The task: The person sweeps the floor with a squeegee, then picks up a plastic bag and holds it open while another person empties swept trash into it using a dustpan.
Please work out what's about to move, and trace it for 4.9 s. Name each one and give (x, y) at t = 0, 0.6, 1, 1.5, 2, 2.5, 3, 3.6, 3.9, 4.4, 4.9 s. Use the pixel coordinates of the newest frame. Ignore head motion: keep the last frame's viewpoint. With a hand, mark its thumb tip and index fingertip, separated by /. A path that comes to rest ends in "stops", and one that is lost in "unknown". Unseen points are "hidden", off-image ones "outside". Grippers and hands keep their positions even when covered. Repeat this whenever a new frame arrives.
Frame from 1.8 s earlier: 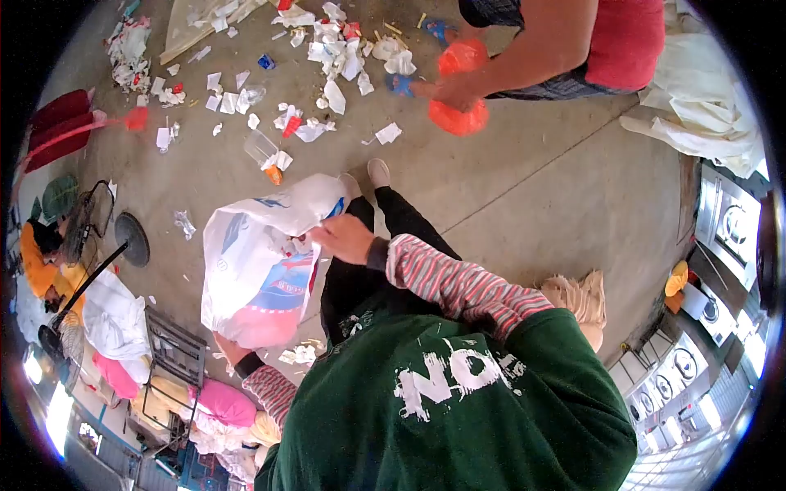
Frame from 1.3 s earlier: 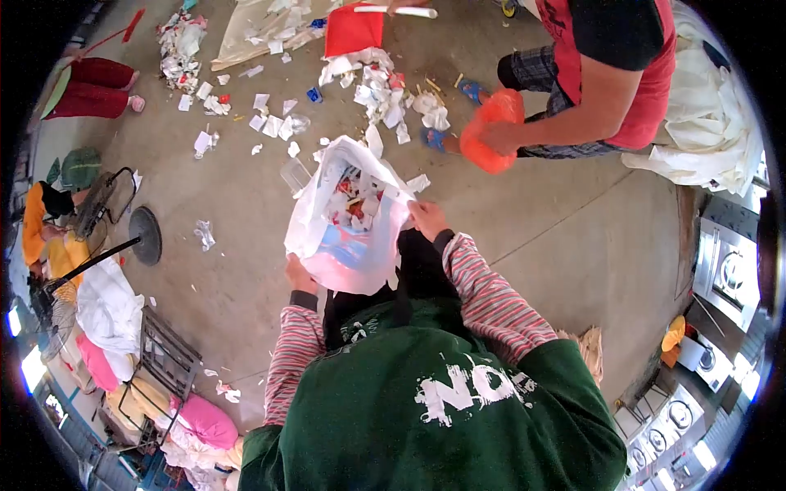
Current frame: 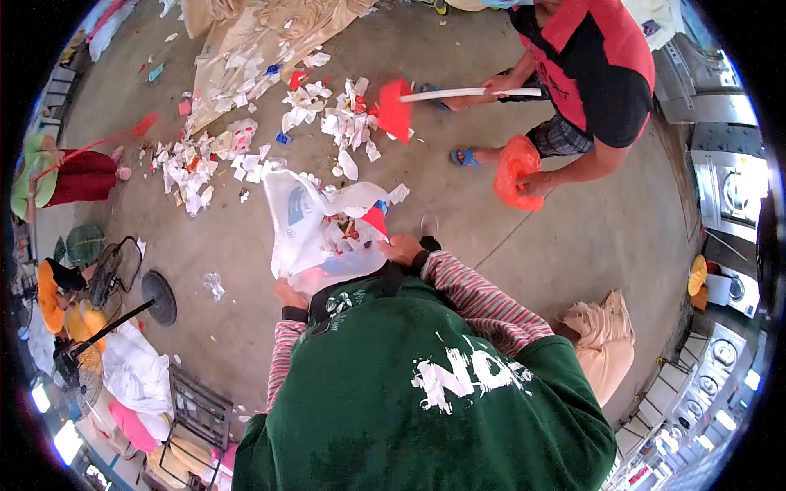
white printed plastic bag: (324, 233) (335, 226) (323, 240) (309, 260) (337, 301) (336, 330) (311, 312) (295, 296) (296, 298) (305, 327) (355, 357)
left hand: (283, 273)/(290, 268) (291, 249)/(298, 249) (278, 274)/(290, 270) (271, 307)/(282, 295) (308, 373)/(305, 363) (317, 390)/(315, 377) (280, 364)/(280, 354) (271, 354)/(278, 341) (268, 354)/(274, 338) (293, 382)/(295, 367) (381, 441)/(375, 431)
right hand: (379, 244)/(390, 247) (386, 235)/(392, 239) (375, 247)/(387, 254) (373, 256)/(382, 254) (397, 281)/(406, 280) (384, 298)/(391, 291) (363, 284)/(375, 280) (351, 271)/(364, 270) (353, 270)/(367, 272) (352, 295)/(371, 292) (396, 323)/(407, 318)

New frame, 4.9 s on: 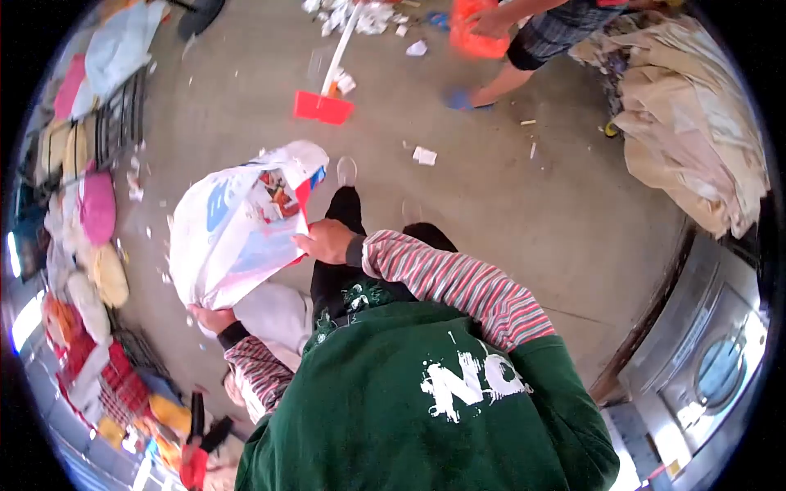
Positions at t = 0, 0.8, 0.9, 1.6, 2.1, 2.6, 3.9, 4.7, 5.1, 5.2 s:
white printed plastic bag: (243, 223) (266, 357) (271, 354) (234, 293) (239, 240) (249, 234) (231, 212) (220, 107) (226, 75) (230, 68)
left hand: (190, 303)/(194, 289) (250, 417)/(248, 400) (254, 413)/(252, 398) (215, 346)/(214, 327) (216, 277)/(225, 265) (234, 266)/(240, 263) (221, 239)/(222, 235) (179, 137)/(188, 135) (193, 88)/(198, 92) (198, 76)/(202, 82)
right hand: (298, 243)/(311, 248) (312, 342)/(326, 340) (316, 342)/(329, 339) (295, 289)/(303, 281) (301, 237)/(316, 244) (306, 230)/(319, 238) (299, 183)/(309, 194) (290, 109)/(297, 129) (283, 93)/(285, 107) (287, 87)/(286, 100)

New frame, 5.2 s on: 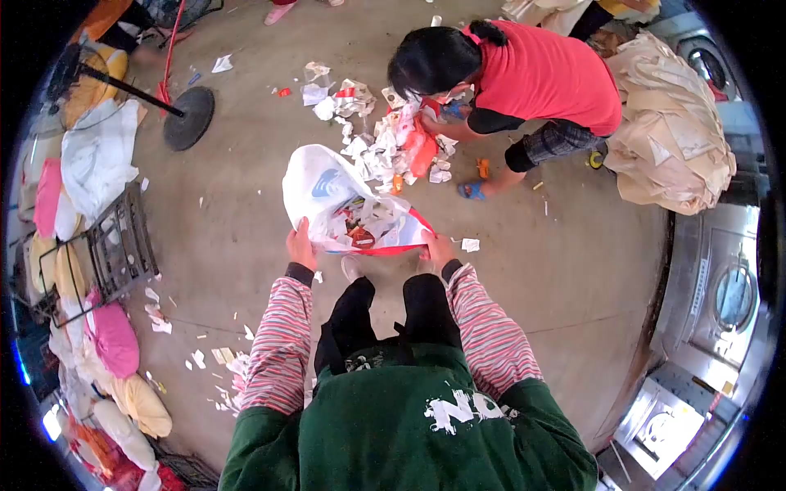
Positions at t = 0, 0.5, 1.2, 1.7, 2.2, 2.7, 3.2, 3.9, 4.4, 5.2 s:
white printed plastic bag: (349, 209) (366, 176) (403, 152) (407, 164) (408, 173) (408, 180) (411, 182) (424, 175) stops
left hand: (306, 218)/(310, 223) (316, 163)/(325, 172) (341, 130)/(353, 136) (348, 128)/(362, 132) (348, 134)/(363, 136) (347, 142)/(360, 143) (347, 155)/(359, 158) (354, 163)/(364, 171) (353, 173)/(362, 179) (353, 191)/(360, 203)
right hand: (426, 229)/(422, 240) (440, 190)/(438, 202) (466, 183)/(462, 192) (470, 183)/(466, 192) (471, 187)/(464, 196) (472, 184)/(464, 192) (472, 191)/(470, 200) (469, 202)/(466, 212) (468, 213)/(462, 223) (460, 214)/(456, 226)

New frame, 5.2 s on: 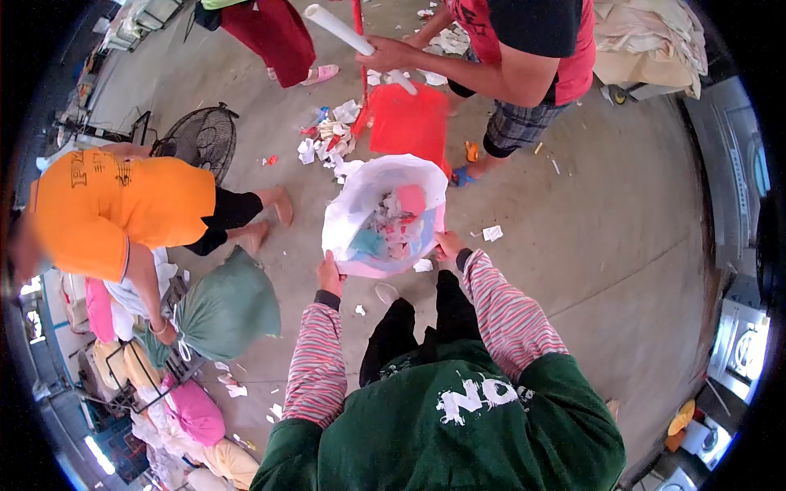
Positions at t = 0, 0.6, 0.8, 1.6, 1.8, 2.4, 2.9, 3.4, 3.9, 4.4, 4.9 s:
white printed plastic bag: (384, 217) (381, 226) (380, 228) (382, 237) (386, 240) (377, 234) (371, 246) (383, 250) (389, 249) (390, 244) (393, 235)
left hand: (330, 250)/(340, 258) (347, 273)/(351, 277) (361, 275)/(358, 275) (373, 283)/(369, 279) (377, 290)/(374, 285) (345, 276)/(349, 276) (340, 272)/(344, 270) (339, 280)/(351, 274) (339, 273)/(348, 267) (340, 266)/(353, 261) (343, 244)/(357, 240)
right hand: (435, 233)/(436, 246) (437, 226)/(444, 236) (440, 225)/(447, 237) (448, 234)/(458, 242) (450, 241)/(460, 247) (430, 247)/(437, 255) (428, 255)/(431, 262) (435, 270)/(445, 282) (436, 279)/(439, 272) (446, 255)/(446, 269) (453, 235)/(450, 252)

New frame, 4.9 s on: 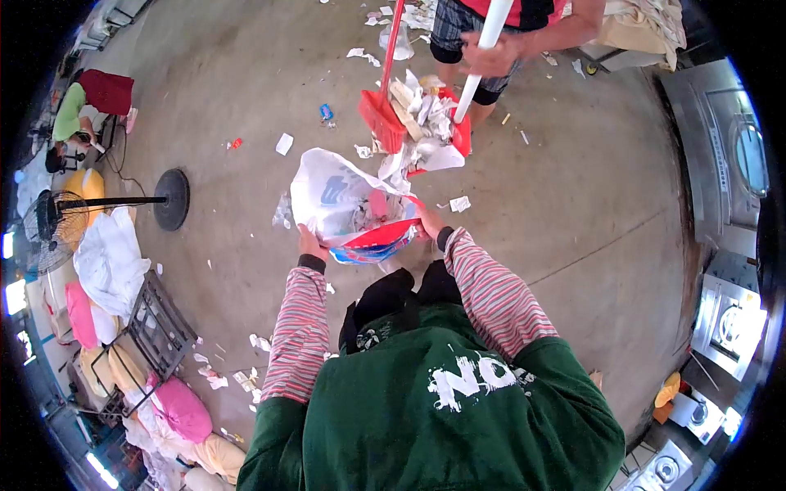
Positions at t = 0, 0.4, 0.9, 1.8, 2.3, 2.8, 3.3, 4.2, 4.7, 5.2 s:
white printed plastic bag: (352, 209) (354, 208) (371, 208) (373, 222) (370, 225) (369, 218) (373, 229) (364, 240) (370, 242) (373, 233)
left hand: (301, 222)/(316, 217) (301, 219)/(315, 215) (306, 197)/(322, 194) (302, 215)/(315, 210) (307, 217)/(317, 218) (307, 218)/(317, 219) (312, 226)/(322, 231) (319, 241)/(322, 244) (315, 245)/(320, 250) (316, 259)/(324, 267)
right hand: (418, 204)/(416, 223) (417, 202)/(416, 220) (440, 186)/(433, 199) (438, 189)/(435, 200) (438, 191)/(436, 203) (440, 192)/(435, 206) (448, 205)/(441, 216) (438, 215)/(439, 228) (436, 220)/(433, 228) (437, 236)/(440, 244)

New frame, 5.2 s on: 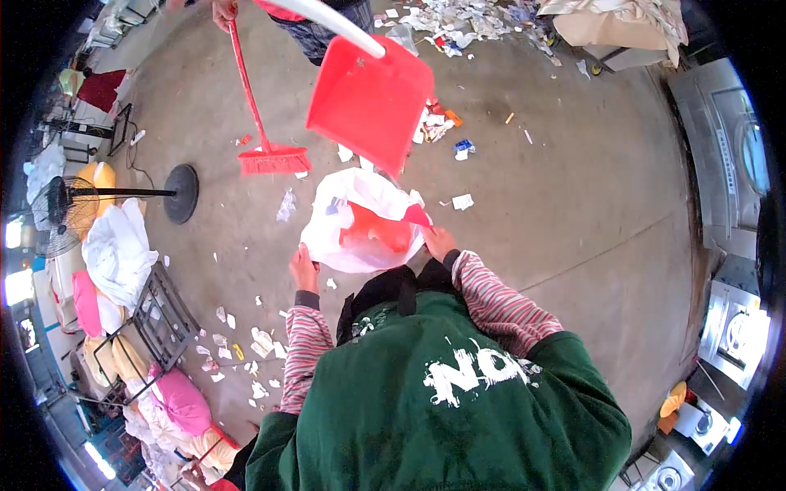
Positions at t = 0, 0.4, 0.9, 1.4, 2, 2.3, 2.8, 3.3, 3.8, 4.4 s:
white printed plastic bag: (364, 222) (373, 236) (375, 247) (368, 268) (433, 350) (469, 355) (526, 310) (561, 249) (552, 235) (578, 205)
left hand: (308, 246)/(315, 254) (308, 263)/(318, 269) (332, 282)/(330, 296) (310, 331)/(315, 326) (365, 461)/(351, 454) (407, 442)/(400, 431) (494, 383)/(484, 373) (521, 311)/(519, 307) (535, 280)/(529, 284) (548, 243)/(541, 236)
right hand: (427, 226)/(431, 235) (429, 245)/(432, 250) (419, 232)/(422, 230) (430, 259)/(434, 257) (514, 324)/(510, 318) (528, 324)/(526, 317) (564, 266)/(560, 262) (592, 211)/(587, 212) (590, 219)/(587, 218) (614, 187)/(606, 189)

